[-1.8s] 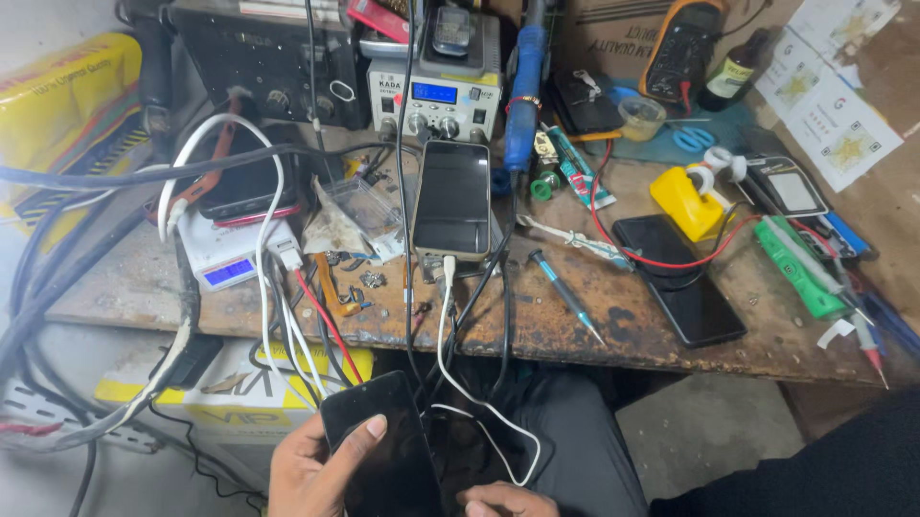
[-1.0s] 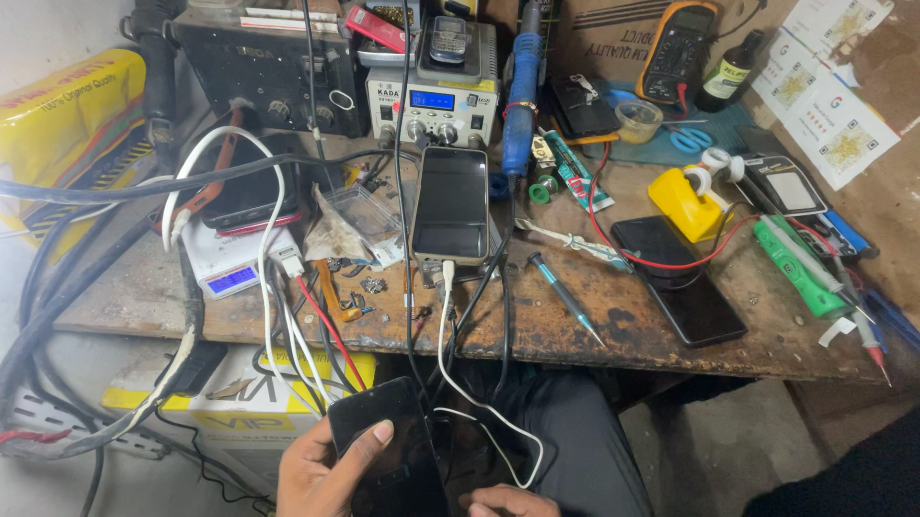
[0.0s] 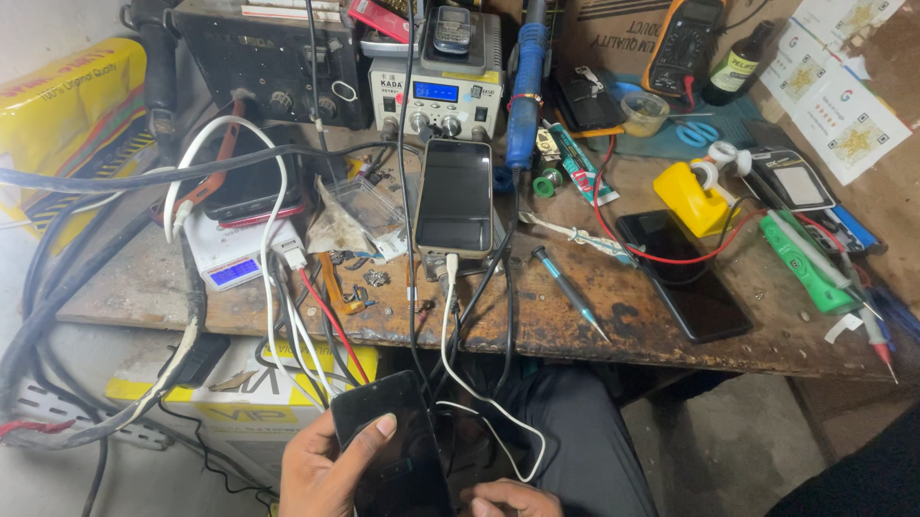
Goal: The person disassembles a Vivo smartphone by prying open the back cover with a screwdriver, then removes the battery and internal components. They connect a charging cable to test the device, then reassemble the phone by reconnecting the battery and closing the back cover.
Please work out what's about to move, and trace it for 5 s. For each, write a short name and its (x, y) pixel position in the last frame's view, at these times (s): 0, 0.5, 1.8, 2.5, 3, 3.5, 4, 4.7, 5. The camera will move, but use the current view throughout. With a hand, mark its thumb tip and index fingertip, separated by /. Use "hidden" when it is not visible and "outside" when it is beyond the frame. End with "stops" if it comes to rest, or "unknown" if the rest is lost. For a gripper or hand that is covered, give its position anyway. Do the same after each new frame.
black smartphone with open back: (394, 452) (393, 451) (396, 453) (405, 467) (406, 466) (405, 466) (408, 484) (395, 467) (394, 459)
right hand: (478, 499)/(478, 492) (477, 496)/(476, 493) (477, 498)/(470, 496) (485, 504)/(473, 499) (484, 507)/(473, 500) (484, 505)/(471, 497) (484, 511)/(470, 498) (535, 433)/(538, 416) (573, 315)/(595, 306)

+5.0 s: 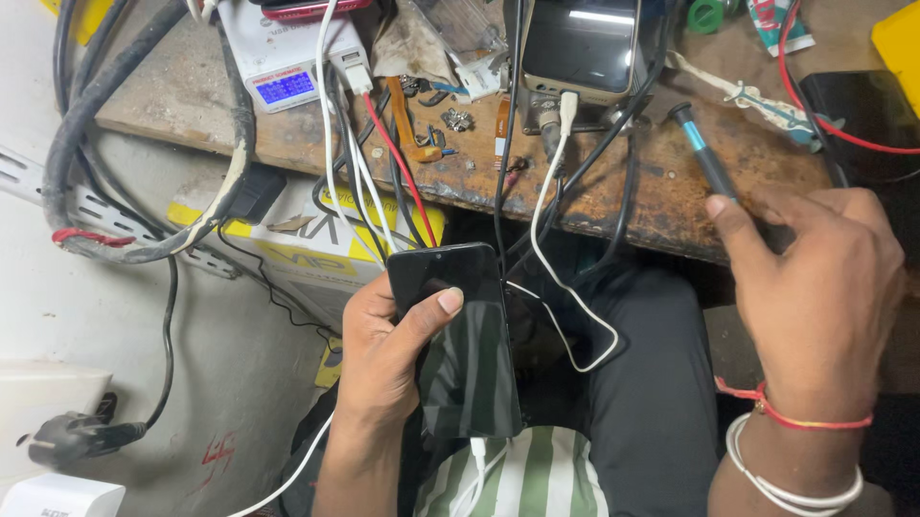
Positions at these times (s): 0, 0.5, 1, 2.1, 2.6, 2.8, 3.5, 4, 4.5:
black smartphone with open back: (456, 342) (461, 346) (457, 360) stops
blue and grey precision screwdriver: (712, 169) (787, 328) (684, 433) (682, 428) (675, 428) (674, 435) (667, 420) stops
left hand: (449, 297)/(454, 282) (433, 307)/(448, 287) (429, 330)/(439, 315) (436, 335)/(442, 318) (430, 335)/(434, 320) (427, 336)/(434, 319) (428, 339)/(429, 317) (428, 339)/(428, 315) (438, 333)/(438, 317)
right hand: (726, 206)/(766, 197) (708, 349)/(722, 311) (560, 401)/(582, 378) (553, 398)/(574, 374) (549, 405)/(569, 378) (543, 404)/(564, 380) (544, 396)/(563, 378) (545, 394)/(563, 374) (546, 390)/(565, 369)

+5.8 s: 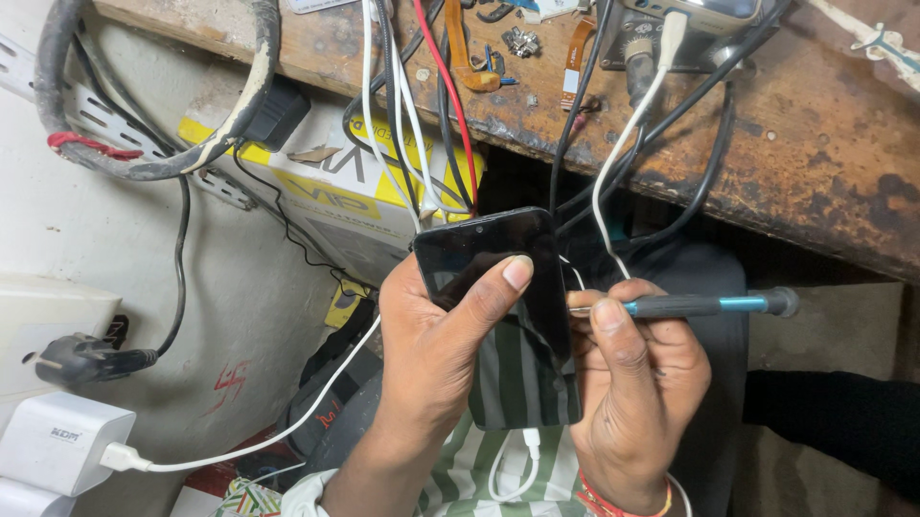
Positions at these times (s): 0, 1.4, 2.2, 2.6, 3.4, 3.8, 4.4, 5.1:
black smartphone with open back: (503, 319) (505, 314) (510, 313) (507, 317) (437, 402) (523, 289) (578, 299) (579, 298)
blue and grey precision screwdriver: (686, 306) (690, 301) (790, 299) (869, 164) (870, 146) stops
green phone motherboard: hidden hidden hidden hidden (372, 340) (507, 194) (584, 212) (585, 215)
left hand: (516, 268)/(516, 247) (515, 266)/(517, 252) (517, 267)/(518, 247) (517, 270)/(521, 247) (386, 338)/(400, 346) (446, 254)/(513, 211) (539, 324)/(563, 251) (537, 321)/(560, 247)
right hand: (616, 315)/(605, 293) (613, 310)/(608, 290) (674, 291)/(674, 271) (818, 212)/(868, 187) (510, 399)/(461, 398) (587, 361)/(567, 361) (638, 405)/(610, 394) (634, 400)/(612, 395)

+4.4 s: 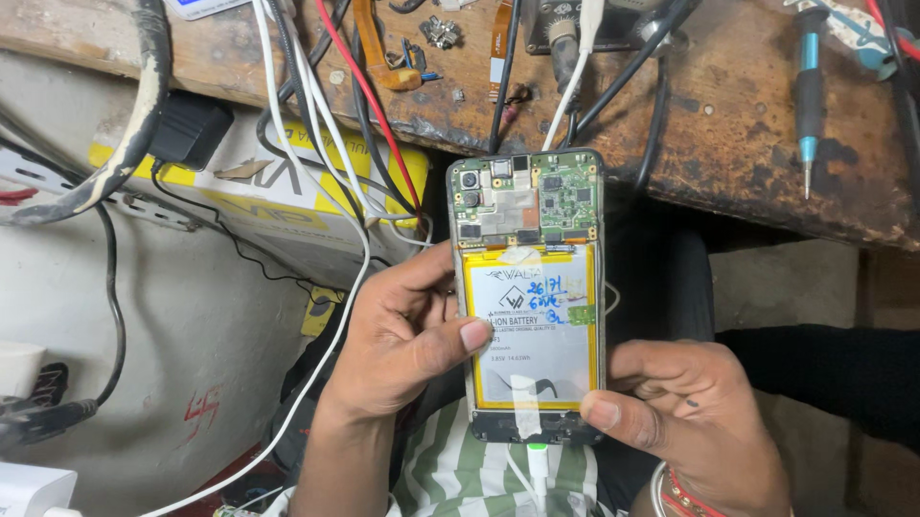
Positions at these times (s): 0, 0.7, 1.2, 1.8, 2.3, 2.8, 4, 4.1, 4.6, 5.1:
black smartphone with open back: (529, 294) (531, 292) (531, 293) (545, 321) (556, 374) (537, 381) (526, 422) (522, 421) (517, 419) (516, 415)
green phone motherboard: (526, 200) (529, 203) (531, 202) (555, 243) (575, 319) (555, 329) (566, 380) (563, 379) stops
left hand: (481, 330)/(507, 246) (482, 326)/(504, 241) (483, 326)/(505, 240) (496, 354)/(522, 274) (515, 388)/(540, 340) (532, 360)/(545, 340) (553, 407)/(547, 394) (550, 406)/(549, 393) (546, 406)/(540, 396) (543, 401)/(546, 390)
right hand: (601, 399)/(575, 388) (597, 394)/(576, 389) (598, 392)/(575, 387) (625, 363)/(589, 315) (613, 351)/(600, 320) (598, 347)/(581, 312) (585, 354)/(565, 340) (585, 353)/(567, 343) (577, 362)/(563, 342) (576, 357)/(564, 342)

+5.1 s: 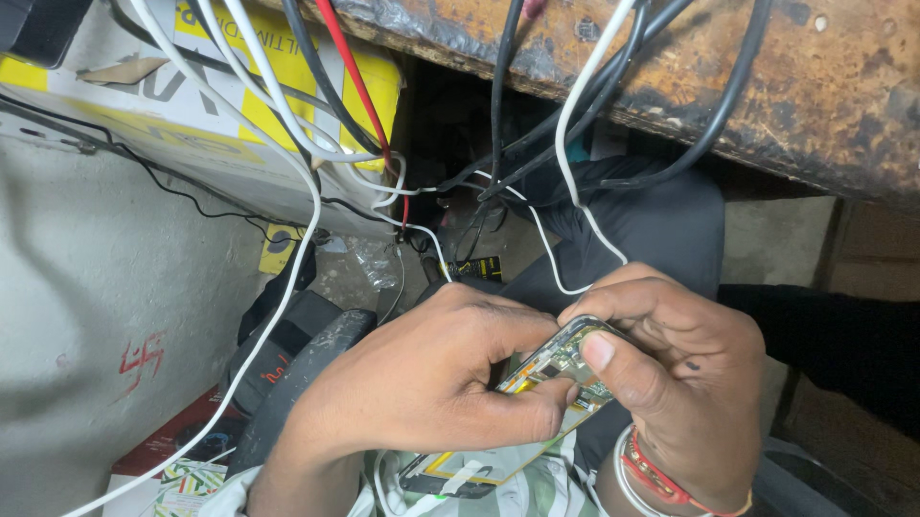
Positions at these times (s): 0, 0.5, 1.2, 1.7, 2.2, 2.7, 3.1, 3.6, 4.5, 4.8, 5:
black smartphone with open back: (517, 409) (561, 362) (557, 350) (558, 341) (620, 386) (625, 392) (622, 363) (560, 428) (565, 432) (561, 426) (557, 427)
green phone motherboard: (572, 368) (610, 308) (602, 286) (612, 322) (608, 439) (603, 445) (617, 443) (649, 377) (642, 374) (636, 372) (633, 370)
left hand: (557, 401)/(557, 379) (567, 383)/(573, 350) (562, 362)/(568, 326) (556, 364)/(550, 330) (542, 436)/(586, 366) (522, 428)/(590, 378) (555, 436)/(597, 324) (604, 403)/(614, 352) (617, 384)/(626, 354) (615, 379)/(625, 348) (612, 374)/(618, 345)
right hand: (594, 335)/(580, 316) (687, 318)/(713, 249) (646, 294)/(688, 266) (649, 330)/(707, 303) (655, 454)/(687, 441) (652, 450)/(672, 453) (672, 463)/(699, 453) (695, 358)/(694, 323) (675, 344)/(677, 325) (667, 338)/(672, 316) (666, 341)/(668, 326)

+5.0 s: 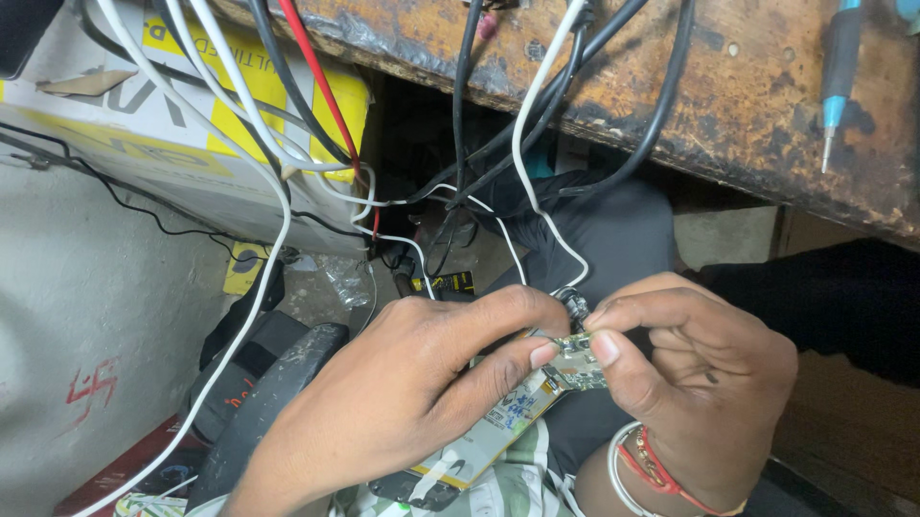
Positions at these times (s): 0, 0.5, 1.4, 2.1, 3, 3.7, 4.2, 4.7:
black smartphone with open back: (500, 412) (493, 416) (487, 415) (474, 426) (511, 423) (509, 425) (505, 423) (504, 419)
green phone motherboard: (576, 363) (581, 364) (572, 362) (569, 364) (577, 380) (574, 383) (572, 372) (574, 373)
left hand: (548, 358)/(555, 334) (541, 357)/(547, 338) (527, 352)/(538, 333) (521, 358)/(530, 334) (539, 367)/(544, 348) (539, 376)/(542, 353) (529, 365)/(534, 341) (529, 365)/(531, 338)
right hand: (604, 334)/(605, 320) (611, 333)/(604, 317) (601, 332)/(595, 316) (593, 332)/(594, 319) (599, 371)/(604, 334) (608, 381)/(606, 340) (601, 363)/(602, 311) (608, 361)/(603, 317)

